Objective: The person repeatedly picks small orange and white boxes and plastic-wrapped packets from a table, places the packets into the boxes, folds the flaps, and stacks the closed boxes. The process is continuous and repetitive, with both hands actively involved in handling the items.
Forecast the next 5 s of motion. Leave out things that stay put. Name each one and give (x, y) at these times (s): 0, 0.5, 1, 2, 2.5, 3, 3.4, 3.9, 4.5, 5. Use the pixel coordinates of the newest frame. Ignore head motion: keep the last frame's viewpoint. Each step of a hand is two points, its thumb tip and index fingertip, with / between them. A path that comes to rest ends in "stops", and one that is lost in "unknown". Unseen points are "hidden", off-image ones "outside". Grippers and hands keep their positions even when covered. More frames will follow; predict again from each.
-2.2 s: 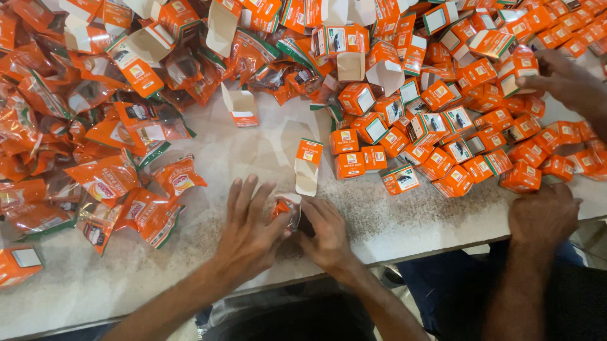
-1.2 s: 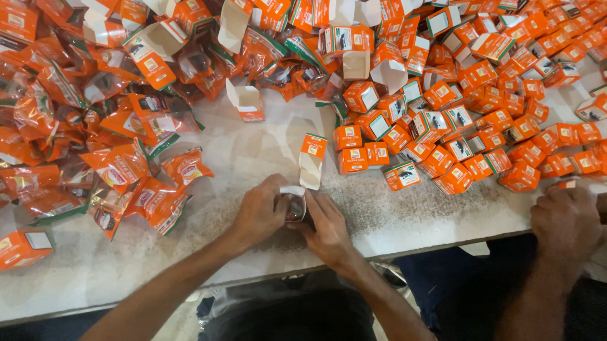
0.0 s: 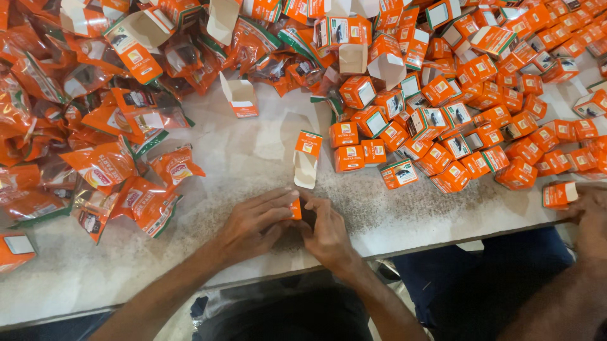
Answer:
small orange and white box: (295, 207) (292, 211) (361, 145) (345, 148) stops
small orange and white box: (307, 154) (307, 154) (303, 162) (308, 195) (306, 199) (308, 199) (306, 193) (302, 194) (310, 197) (307, 198)
orange and clear plastic packet: hidden hidden hidden (302, 70) (277, 169) (309, 205) (301, 194) (298, 192) hidden hidden
left hand: (283, 222)/(289, 209) (279, 232)/(287, 219) (295, 161)/(308, 136) (315, 94)/(334, 62) (267, 184)/(273, 160) (301, 221)/(306, 203) (305, 199)/(295, 169) (306, 194)/(305, 189) (301, 201)/(313, 182) (298, 218)/(306, 202)
right hand: (298, 219)/(310, 206) (289, 228)/(299, 188) (348, 155)/(362, 121) (303, 209)/(314, 176) (299, 220)/(313, 189) (305, 218)/(313, 193) (299, 215)/(310, 190) (303, 216)/(314, 190) (307, 212)/(313, 195) (305, 211)/(320, 196)

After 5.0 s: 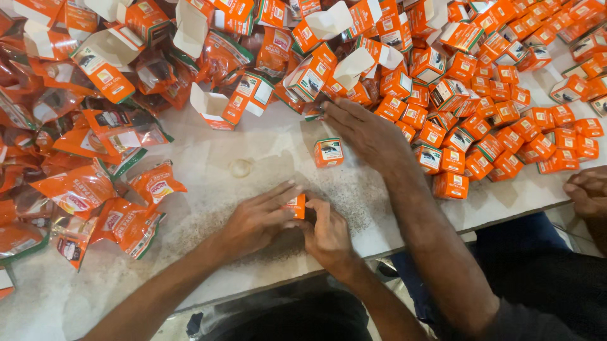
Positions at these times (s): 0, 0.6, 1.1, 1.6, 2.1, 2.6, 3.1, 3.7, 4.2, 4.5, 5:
small orange and white box: (328, 152) (318, 155) (308, 199) hidden hidden hidden hidden hidden hidden hidden hidden
small orange and white box: (296, 206) (313, 209) (330, 194) hidden hidden hidden hidden hidden hidden hidden hidden
small orange and white box: (249, 97) (249, 97) (249, 97) (304, 173) (310, 191) (295, 213) (292, 219) (287, 210) (287, 211) (288, 212) (294, 213)
orange and clear plastic packet: hidden hidden (303, 95) (303, 95) (298, 88) (253, 172) (294, 220) (289, 210) (285, 212) hidden hidden
left hand: (290, 226)/(295, 210) (321, 169)/(317, 137) (286, 187)/(288, 169) (286, 179)/(300, 160) (309, 108)/(296, 78) (258, 182)/(254, 160) (290, 240)/(289, 213) (282, 207)/(279, 198) (274, 201)/(278, 208) (281, 207)/(285, 195) (285, 227)/(288, 218)
right hand: (296, 219)/(309, 203) (317, 222)/(319, 194) (305, 218)/(313, 185) (332, 182)/(390, 116) (302, 209)/(314, 177) (292, 232)/(303, 202) (293, 223)/(297, 198) (290, 231)/(305, 194) (294, 228)/(292, 204) (293, 227)/(289, 208) (296, 228)/(311, 210)

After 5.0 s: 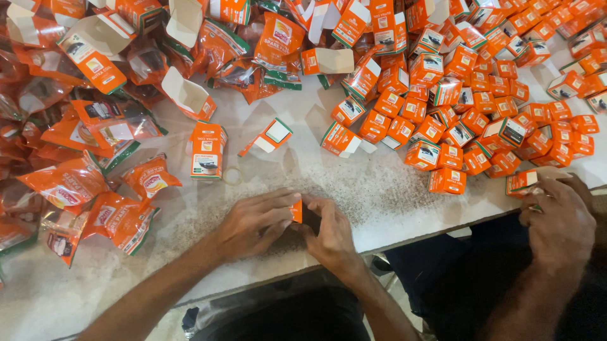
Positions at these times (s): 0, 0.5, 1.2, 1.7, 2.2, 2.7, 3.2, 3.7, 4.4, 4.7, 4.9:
small orange and white box: (296, 209) (326, 195) (397, 158) (397, 158) (397, 158) (397, 158) (397, 158) (397, 158) (397, 158) (397, 158) hidden
small orange and white box: (340, 140) (340, 140) (317, 192) (304, 201) (289, 211) (288, 208) (287, 209) (291, 213) (291, 215) (340, 169) (400, 158)
small orange and white box: (208, 151) (208, 151) (208, 151) (208, 151) (208, 151) (208, 151) (208, 151) (208, 151) (208, 151) (208, 151) (220, 144)
orange and clear plastic packet: (220, 46) (220, 46) (220, 46) (204, 65) (293, 217) (289, 212) (281, 205) hidden hidden hidden hidden
left hand: (287, 223)/(291, 214) (303, 203)/(311, 185) (246, 92)/(257, 73) (211, 93)/(207, 81) (283, 253)/(287, 247) (288, 214)/(286, 203) (286, 212)/(288, 202) (286, 218)/(294, 203) (283, 233)/(289, 224) (252, 197)/(231, 161) (231, 167)/(215, 136)
right hand: (298, 224)/(313, 206) (328, 208)/(336, 177) (313, 210)/(331, 179) (301, 218)/(312, 187) (296, 222)/(303, 197) (289, 229)/(297, 200) (288, 228)/(289, 203) (295, 225)/(300, 212) (297, 227)/(304, 197) (322, 188)/(348, 157) (286, 209)/(308, 171)

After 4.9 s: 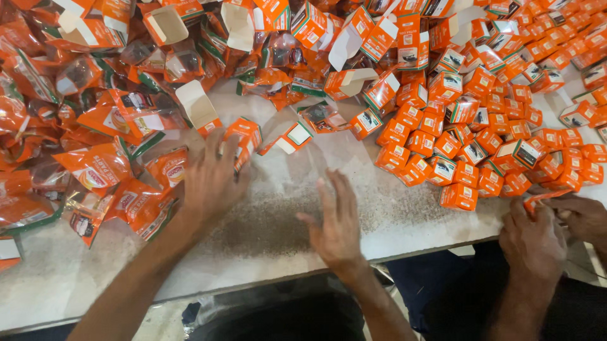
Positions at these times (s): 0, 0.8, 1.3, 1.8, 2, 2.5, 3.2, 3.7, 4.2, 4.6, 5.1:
small orange and white box: (241, 142) (326, 206) (304, 217) (310, 225) (307, 221) (306, 215) (304, 217) (304, 215) (304, 221) (305, 220) (373, 168)
small orange and white box: (292, 138) (292, 138) (292, 138) (292, 138) (292, 138) (292, 138) (292, 138) (292, 138) (292, 138) (292, 138) (299, 150)
orange and clear plastic packet: (322, 116) (329, 116) (279, 158) (307, 228) (301, 226) (304, 214) (305, 220) hidden hidden hidden hidden
left hand: (248, 167)/(235, 135) (324, 118)/(335, 105) (266, 169)/(264, 153) (292, 236)/(299, 223) (290, 237)/(295, 218) (303, 220)/(302, 194) (299, 212)/(295, 206) (293, 209)/(300, 210) (301, 243)/(304, 221) (298, 236)/(295, 230) (274, 165)/(282, 145)
right hand: (299, 212)/(325, 176) (317, 223)/(327, 191) (312, 222)/(316, 197) (306, 249)/(310, 204) (306, 239)/(312, 207) (303, 236)/(317, 208) (305, 234)/(321, 212) (314, 234)/(308, 210) (315, 232)/(326, 213) (309, 234)/(325, 211) (326, 204)/(365, 169)

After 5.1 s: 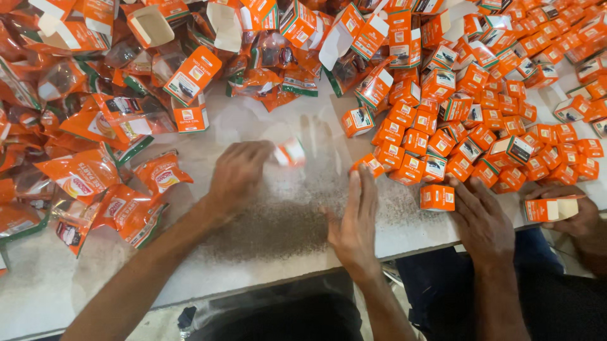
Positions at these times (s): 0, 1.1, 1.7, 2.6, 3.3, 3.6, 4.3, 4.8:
small orange and white box: (288, 153) (314, 203) (312, 201) (312, 205) (311, 204) (312, 207) (316, 211) (315, 212)
orange and clear plastic packet: hidden (247, 158) (307, 209) (303, 209) (302, 209) hidden hidden hidden
left hand: (267, 166)/(274, 146) (260, 167)/(252, 142) (301, 228)/(308, 205) (297, 226)/(301, 192) (293, 209)/(303, 199) (306, 209)/(303, 202) (301, 228)/(304, 218) (296, 236)/(300, 220)
right hand: (320, 205)/(359, 170) (310, 225)/(328, 188) (315, 231)/(333, 189) (308, 229)/(331, 191) (315, 228)/(309, 203) (313, 227)/(312, 209) (315, 228)/(329, 201) (302, 234)/(320, 192)

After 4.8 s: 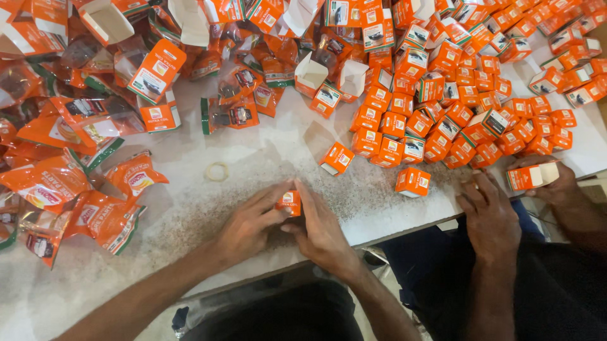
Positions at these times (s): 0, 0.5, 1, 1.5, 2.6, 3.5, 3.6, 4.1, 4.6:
small orange and white box: (337, 158) (337, 158) (332, 140) (348, 128) stops
small orange and white box: (289, 203) (289, 203) (377, 142) hidden hidden hidden hidden hidden hidden
small orange and white box: (310, 77) (310, 77) (309, 76) (291, 183) (277, 202) (274, 196) (274, 197) stops
orange and clear plastic packet: (230, 115) (230, 115) (230, 115) (230, 115) (277, 205) (273, 198) (273, 199) hidden hidden
left hand: (282, 228)/(285, 212) (273, 226)/(278, 211) (296, 106)/(305, 79) (261, 174)/(274, 151) (279, 226)/(279, 199) (261, 202)/(275, 191) (265, 186)/(274, 187) (283, 227)/(285, 199) (283, 228)/(281, 210)
right hand: (289, 226)/(302, 183) (288, 221)/(292, 182) (332, 154)/(345, 125) (296, 202)/(296, 169) (281, 218)/(282, 186) (279, 215)/(280, 190) (280, 214)/(281, 190) (292, 209)/(302, 187) (287, 211)/(300, 181)

